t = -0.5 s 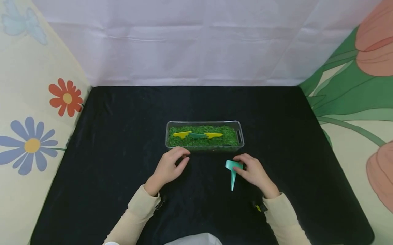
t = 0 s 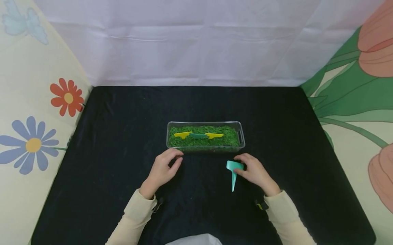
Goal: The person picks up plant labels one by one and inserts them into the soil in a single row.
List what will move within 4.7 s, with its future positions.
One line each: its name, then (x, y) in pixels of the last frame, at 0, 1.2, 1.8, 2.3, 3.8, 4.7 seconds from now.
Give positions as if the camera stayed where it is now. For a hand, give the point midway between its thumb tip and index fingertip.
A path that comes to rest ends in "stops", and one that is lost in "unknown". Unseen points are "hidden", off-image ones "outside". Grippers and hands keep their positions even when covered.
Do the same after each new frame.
teal T-shaped plant label: (235, 171) (234, 170) (235, 172) (236, 170) (234, 141) (231, 129)
left hand: (191, 158) (189, 158) (189, 158) (194, 161) (216, 168) (214, 167)
right hand: (242, 165) (241, 168) (243, 166) (244, 164) (246, 140) (243, 127)

